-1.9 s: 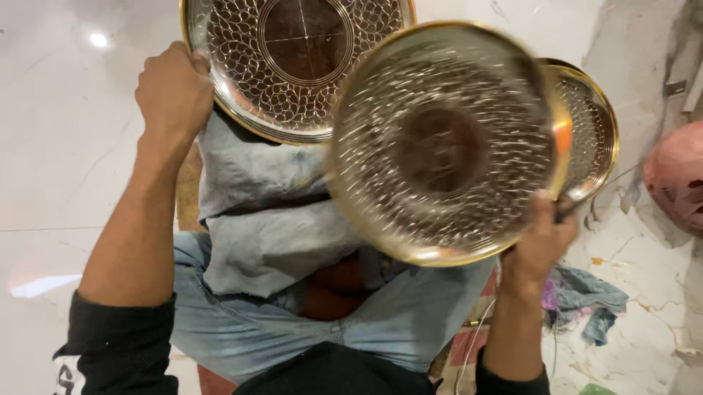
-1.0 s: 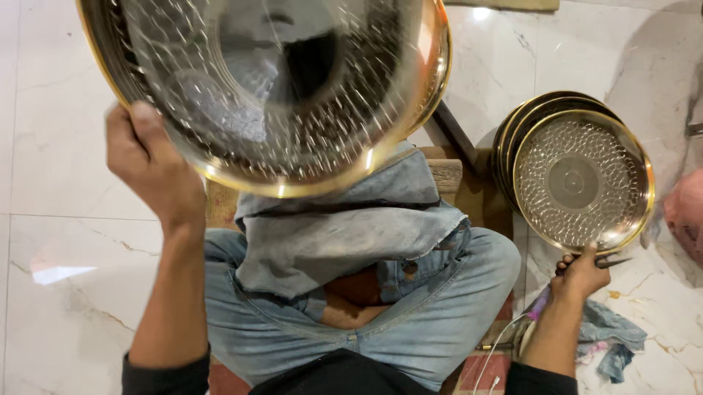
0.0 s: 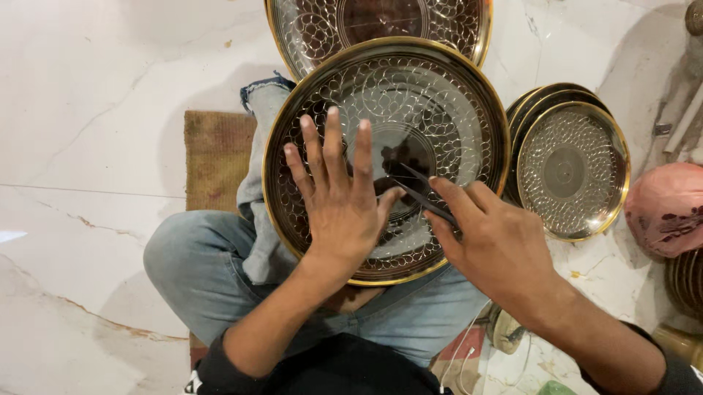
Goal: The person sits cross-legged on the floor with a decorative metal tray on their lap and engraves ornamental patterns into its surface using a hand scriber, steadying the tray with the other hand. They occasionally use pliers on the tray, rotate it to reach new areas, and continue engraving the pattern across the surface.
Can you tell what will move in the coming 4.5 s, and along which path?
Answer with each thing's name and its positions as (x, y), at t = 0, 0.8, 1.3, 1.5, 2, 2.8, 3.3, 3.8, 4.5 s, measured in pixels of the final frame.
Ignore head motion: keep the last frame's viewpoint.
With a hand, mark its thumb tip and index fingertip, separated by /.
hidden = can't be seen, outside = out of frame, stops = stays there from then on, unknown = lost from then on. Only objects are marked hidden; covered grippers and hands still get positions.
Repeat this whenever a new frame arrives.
round gold-rimmed engraved metal tray: (390, 162) (381, 155) (384, 165) (380, 165) (377, 171) (375, 174) (386, 166) (404, 181) (624, 187)
dark metal two-pronged scriber (divider): (426, 194) (417, 190) hidden hidden hidden hidden (554, 153) (507, 200) (596, 256)
left hand: (398, 194)/(360, 125) (394, 185)/(345, 121) (288, 152)/(244, 111) (283, 149)/(286, 136) (281, 151)/(284, 138) (283, 149)/(286, 133) (278, 148)/(272, 135) (296, 135)/(289, 140) (280, 29)/(264, 46)
right hand: (430, 217)/(435, 181) (416, 212)/(418, 174) (416, 186)/(405, 174) (411, 190)/(417, 172) (402, 212)/(407, 210) (444, 186)/(456, 177) (510, 160)/(546, 128) (482, 190)/(479, 191) (593, 238)/(590, 242)

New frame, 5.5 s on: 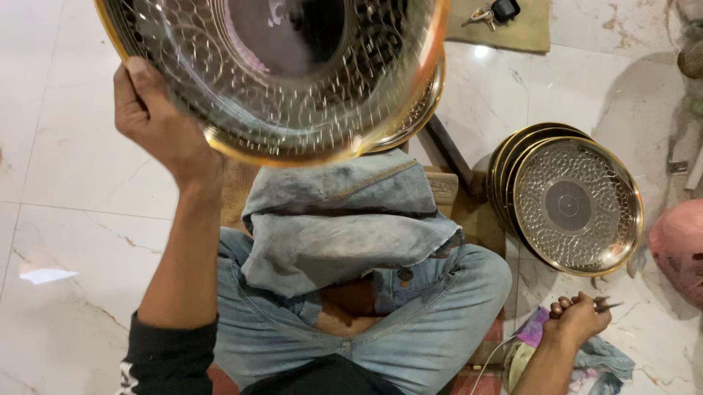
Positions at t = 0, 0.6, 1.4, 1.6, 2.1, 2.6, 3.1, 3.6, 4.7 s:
round gold-rimmed engraved metal tray: (283, 22) (362, 193) (361, 185) (360, 186) (362, 191) (354, 193) (354, 191) (362, 193) (596, 200)
round gold-rimmed engraved metal tray: (417, 112) (417, 112) (417, 112) (417, 112) (417, 112) (417, 112) (417, 112) (417, 112) (348, 71)
dark metal two-pronged scriber (divider): (593, 307) (510, 247) (380, 205) (374, 203) hidden hidden hidden hidden (582, 296)
left hand: (135, 59)/(166, 70) (261, 183)/(257, 172) (367, 205)/(322, 150) (367, 205)/(323, 150) (281, 173)/(280, 160) (276, 174)/(280, 157) (276, 174)/(280, 157) (278, 173)/(281, 159) (276, 72)/(277, 78)
right hand: (581, 296)/(596, 296) (481, 255)/(511, 223) (381, 226)/(385, 192) (379, 225)/(379, 189) (394, 214)/(405, 207) (367, 212)/(393, 226) (363, 228)/(365, 219) (408, 202)/(356, 196) (602, 271)/(610, 269)

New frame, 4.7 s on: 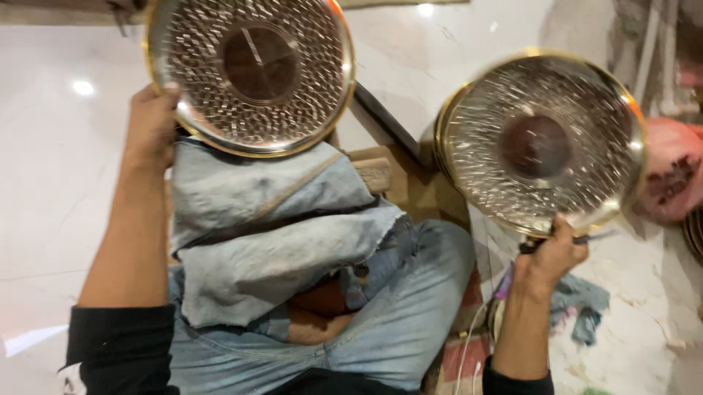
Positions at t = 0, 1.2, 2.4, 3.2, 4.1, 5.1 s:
round gold-rimmed engraved metal tray: (538, 146) (487, 156) stops
round gold-rimmed engraved metal tray: (258, 64) (295, 194) (296, 192) (296, 192) (291, 194) (286, 197)
dark metal two-pronged scriber (divider): (544, 244) (550, 262) (297, 207) (294, 208) (295, 194) hidden
left hand: (177, 83)/(183, 88) (197, 223)/(183, 212) (300, 208)/(226, 157) (300, 209)/(227, 158) (200, 203)/(164, 184) (187, 205)/(186, 187)
right hand: (558, 214)/(565, 211) (540, 249)/(550, 228) (303, 230)/(298, 194) (303, 231)/(297, 195) (335, 202)/(296, 186) (308, 209)/(333, 189)

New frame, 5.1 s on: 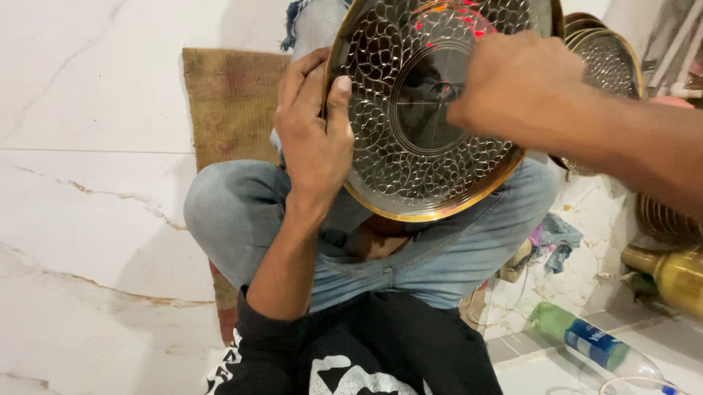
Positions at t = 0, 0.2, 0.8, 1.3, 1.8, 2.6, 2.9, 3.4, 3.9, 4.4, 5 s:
round gold-rimmed engraved metal tray: (439, 97) (441, 96) (445, 95) (434, 90) (437, 86) (450, 86) (453, 85) (443, 86) stops
dark metal two-pronged scriber (divider): hidden hidden hidden hidden (526, 110) (496, 108) (500, 113) (510, 105) (506, 106) (515, 110) (519, 113)
left hand: (343, 79)/(339, 56) (343, 78)/(343, 57) (353, 79)/(322, 40) (419, 96)/(426, 87) (416, 96)/(426, 83) (416, 87)/(428, 54) (389, 81)/(399, 53) (428, 120)/(410, 56) (436, 109)/(424, 71) (434, 107)/(428, 83) (436, 107)/(429, 89)
right hand: (460, 115)/(492, 98) (458, 135)/(458, 118) (481, 134)/(454, 119) (465, 100)/(453, 76) (544, 114)/(500, 117) (551, 131)/(498, 123) (539, 108)/(498, 118) (559, 90)/(515, 99) (569, 100)/(512, 104) (574, 112)/(509, 113) (579, 116)/(510, 116)

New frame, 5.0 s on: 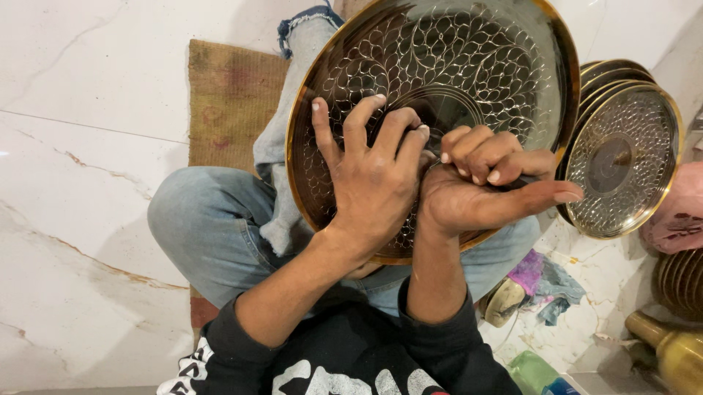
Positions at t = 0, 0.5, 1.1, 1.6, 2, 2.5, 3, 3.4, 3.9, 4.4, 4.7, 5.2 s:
round gold-rimmed engraved metal tray: (434, 129) (434, 129) (436, 126) (441, 125) (441, 123) (443, 122) (443, 123) (443, 122) (442, 123) (439, 130) (430, 142) (432, 146)
dark metal two-pronged scriber (divider): (507, 179) (507, 181) (504, 177) (503, 176) (504, 175) (512, 187) (512, 187) (496, 179) (479, 188) (456, 151) (431, 141) (436, 149)
left hand: (425, 152)/(420, 133) (419, 147)/(421, 135) (426, 150)/(424, 123) (425, 153)/(420, 111) (423, 146)/(424, 116) (437, 142)/(437, 132) (435, 140)/(436, 136) (414, 156)/(409, 106) (424, 143)/(428, 129) (410, 143)/(417, 124) (335, 99)/(312, 56) (331, 99)/(328, 74)
right hand: (570, 200)/(499, 179) (565, 202)/(501, 173) (572, 195)/(511, 170) (581, 192)/(515, 169) (591, 189)/(519, 168) (579, 206)/(512, 178) (577, 209)/(511, 177) (579, 192)/(512, 166) (503, 185)/(477, 180) (520, 168)/(461, 146) (496, 155)/(476, 123) (450, 173)/(472, 181)

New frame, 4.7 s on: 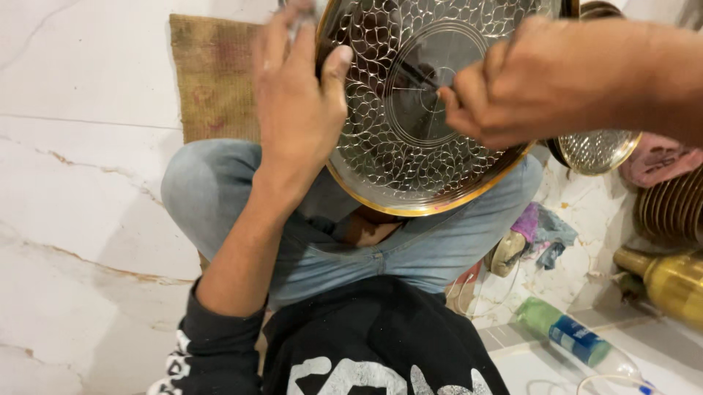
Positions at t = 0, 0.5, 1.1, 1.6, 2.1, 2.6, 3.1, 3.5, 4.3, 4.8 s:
round gold-rimmed engraved metal tray: (595, 145) (595, 145) (595, 145) (595, 145) (581, 102) (576, 106) (592, 134) (558, 80) (473, 67) (462, 61)
round gold-rimmed engraved metal tray: (442, 81) (442, 87) (439, 86) (441, 84) outside outside outside stops
dark metal two-pronged scriber (divider): (437, 86) (442, 94) hidden hidden (570, 189) (564, 183) (602, 203) (584, 189) (510, 136) (479, 111)
left hand: (347, 44)/outside (341, 46)/(336, 19) (339, 49)/(330, 19) (319, 26)/(315, 35) outside outside outside (369, 68)/(367, 35) (443, 109)/(429, 15) (437, 102)/(417, 10)
right hand: (502, 90)/(481, 60) (459, 115)/(479, 122) (507, 125)/(519, 116) (580, 71)/(564, 43) (570, 163)/(565, 179) (556, 165)/(557, 169) (604, 185)/(612, 183) (537, 188)/(553, 171) (506, 163)/(532, 122) (478, 135)/(481, 90)

